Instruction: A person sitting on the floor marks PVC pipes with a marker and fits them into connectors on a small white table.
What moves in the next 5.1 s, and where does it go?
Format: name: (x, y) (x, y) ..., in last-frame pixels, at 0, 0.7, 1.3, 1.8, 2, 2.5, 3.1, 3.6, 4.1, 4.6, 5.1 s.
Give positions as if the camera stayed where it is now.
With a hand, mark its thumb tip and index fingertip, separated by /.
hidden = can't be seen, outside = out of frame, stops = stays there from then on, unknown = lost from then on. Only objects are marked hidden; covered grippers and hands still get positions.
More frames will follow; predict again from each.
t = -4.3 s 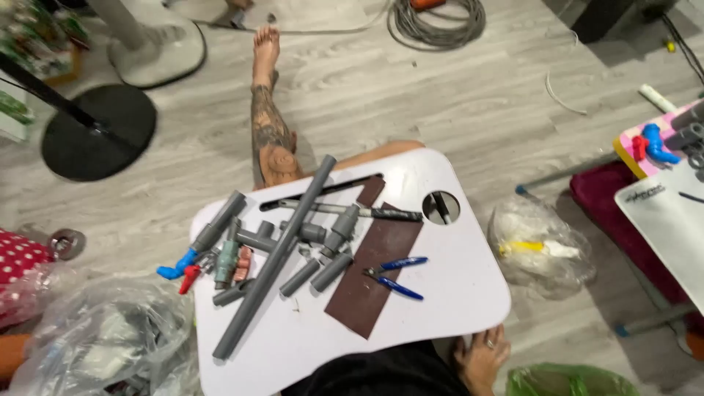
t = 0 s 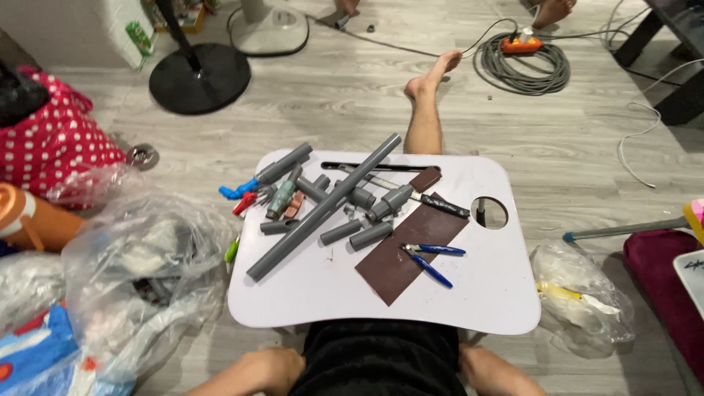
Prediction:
blue-handled cutting pliers: (429, 260) (429, 260) (429, 260) (429, 260) (429, 260) (429, 260) (434, 239) (422, 242) stops
left hand: (288, 384)/(286, 379) (352, 205)/(355, 206) (362, 220)/(363, 221) (360, 214)/(360, 179) (333, 199)/(332, 155) (372, 230)/(374, 227) (379, 236)/(374, 234) (381, 241)/(373, 234) (380, 228)/(367, 233) (383, 166)/(433, 185) (399, 196)/(420, 209)
right hand: (467, 373)/(461, 365) (412, 252)/(425, 244) (426, 234)/(435, 243) (525, 207)/(501, 170) (562, 188)/(548, 156) (430, 274)/(439, 239) (436, 248)/(429, 225) (422, 247)/(419, 232) (409, 247)/(408, 231) (429, 182)/(421, 177) (417, 210)/(417, 195)

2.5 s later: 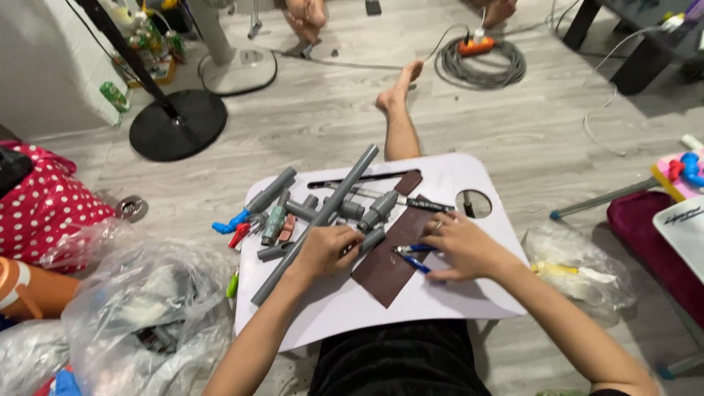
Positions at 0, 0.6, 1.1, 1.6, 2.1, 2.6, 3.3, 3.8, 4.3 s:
left hand: (360, 246)/(361, 242) (369, 250)/(363, 249) (371, 255)/(362, 249) (368, 243)/(357, 250) (360, 183)/(409, 193) (380, 209)/(402, 218) (355, 232)/(350, 241) stops
right hand: (423, 280)/(426, 245) (424, 253)/(414, 232) (412, 254)/(406, 240) (398, 256)/(395, 241) (405, 191)/(397, 187) (399, 219)/(397, 205) (423, 120)/(441, 85) (414, 123)/(436, 89) (416, 122)/(436, 85)

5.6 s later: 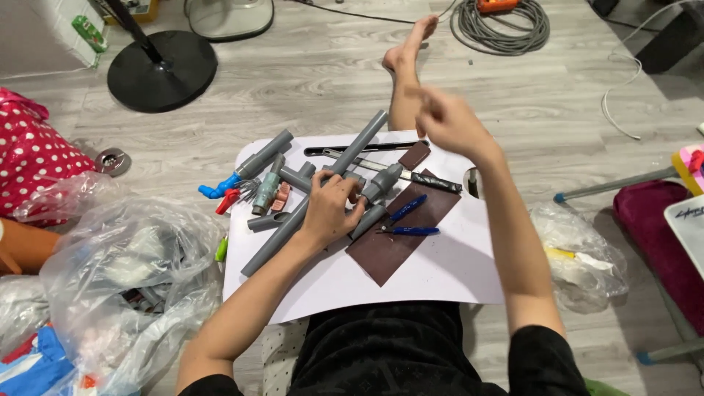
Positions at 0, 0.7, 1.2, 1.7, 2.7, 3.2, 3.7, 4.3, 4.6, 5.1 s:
blue-handled cutting pliers: (407, 221) (407, 221) (418, 209) (427, 201) (411, 182) (406, 196) (409, 196) (407, 197) (394, 214) (399, 213)
short grey PVC pipe: (367, 221) (367, 221) (367, 221) (367, 221) (369, 189) (366, 187) (365, 189) (364, 189) (342, 157) (348, 170)
left hand: (361, 197)/(358, 197) (353, 218)/(341, 201) (363, 222)/(349, 204) (359, 202)/(351, 198) (363, 190)/(372, 181) (358, 181)/(372, 186) (374, 193)/(364, 181) (366, 193)/(361, 181) (345, 163)/(338, 149) (350, 178)/(344, 161)
right hand: (427, 121)/(417, 107) (414, 234)/(414, 216) (427, 227)/(414, 200) (428, 212)/(422, 191) (408, 189)/(399, 172) (396, 197)/(392, 176) (395, 197)/(397, 181) (394, 201)/(399, 187) (382, 220)/(386, 201) (429, 153)/(421, 135)

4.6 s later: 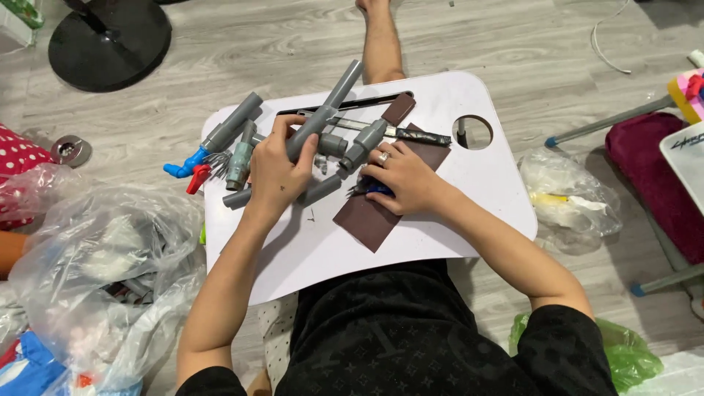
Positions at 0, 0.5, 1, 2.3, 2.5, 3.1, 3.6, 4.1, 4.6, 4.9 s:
blue-handled cutting pliers: (374, 187) (379, 186) (379, 186) (379, 186) (379, 186) (379, 186) (379, 186) (377, 184) (377, 193) (401, 170)
short grey PVC pipe: (309, 131) (320, 144) (318, 148) (319, 146) (319, 147) (322, 149) (321, 145) (322, 146) (330, 150) (332, 154)
left hand: (314, 137)/(305, 122) (323, 153)/(315, 135) (319, 157)/(314, 137) (324, 155)/(316, 138) (323, 155)/(316, 138) (322, 159)/(317, 139) (327, 151)/(317, 140) (330, 152)/(319, 140) (337, 155)/(330, 139) (335, 155)/(335, 147)
right hand: (363, 195)/(366, 174) (407, 116)/(396, 97) unknown

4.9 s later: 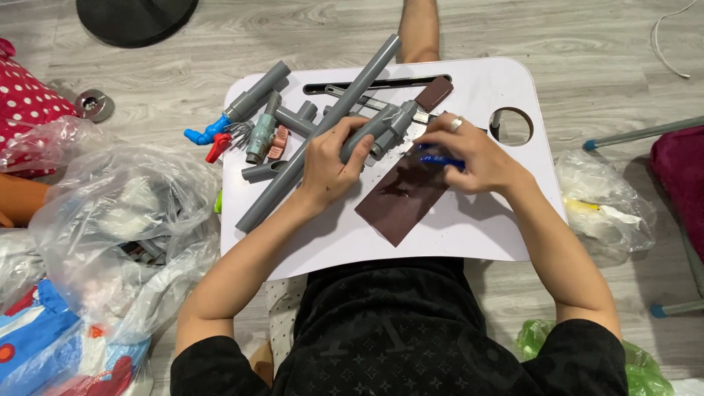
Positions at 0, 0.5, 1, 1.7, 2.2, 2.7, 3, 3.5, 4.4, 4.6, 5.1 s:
blue-handled cutting pliers: (438, 157) (432, 151) (432, 152) (433, 152) (430, 151) (428, 164) (424, 164) (419, 159) (426, 149) (427, 152) (418, 154)
short grey PVC pipe: (366, 133) (388, 149) (389, 152) (387, 149) (386, 147) (385, 162) (385, 158) (380, 150) (381, 141) (384, 145) (377, 148)
left hand: (370, 134)/(370, 126) (392, 153)/(387, 142) (391, 154)/(388, 147) (390, 152)/(383, 143) (391, 152)/(383, 135) (385, 171)/(384, 169) (392, 172)/(381, 178) (381, 165)/(370, 149) (391, 151)/(389, 149) (392, 152)/(389, 150) (385, 157)/(379, 151)
right hand: (445, 173)/(419, 142) (424, 159)/(422, 134) (422, 157)/(421, 136) (419, 157)/(420, 139) (416, 155)/(419, 137) (416, 172)/(418, 149) (412, 173)/(419, 152) (406, 165)/(415, 149) (409, 153)/(416, 133) (408, 155)/(417, 137) (408, 160)/(411, 144)

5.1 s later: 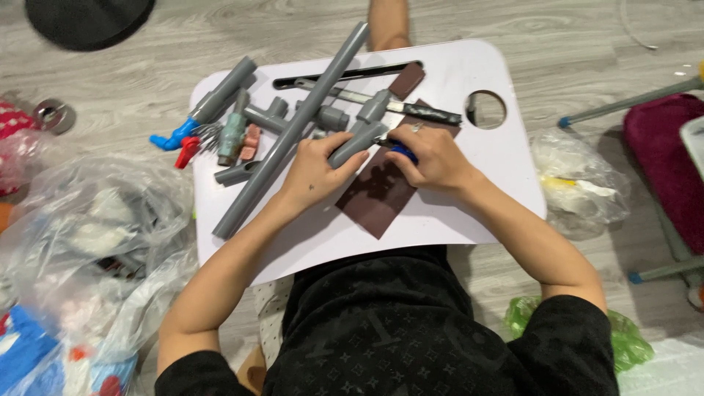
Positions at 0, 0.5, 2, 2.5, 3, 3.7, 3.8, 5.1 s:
blue-handled cutting pliers: (398, 147) (409, 152) hidden hidden outside (393, 135) (399, 132) (391, 158)
short grey PVC pipe: (356, 144) (358, 150) (350, 138) (347, 137) (343, 133) (343, 118) (356, 123) (356, 155)
left hand: (364, 153)/(359, 147) (363, 161)/(358, 144) (356, 144)/(347, 136) (354, 141)/(345, 134) (353, 139)/(340, 120) (344, 129)/(340, 109) (357, 136)/(351, 114) (368, 175)/(350, 182)
right hand: (389, 155)/(391, 137) (405, 163)/(400, 150) unknown

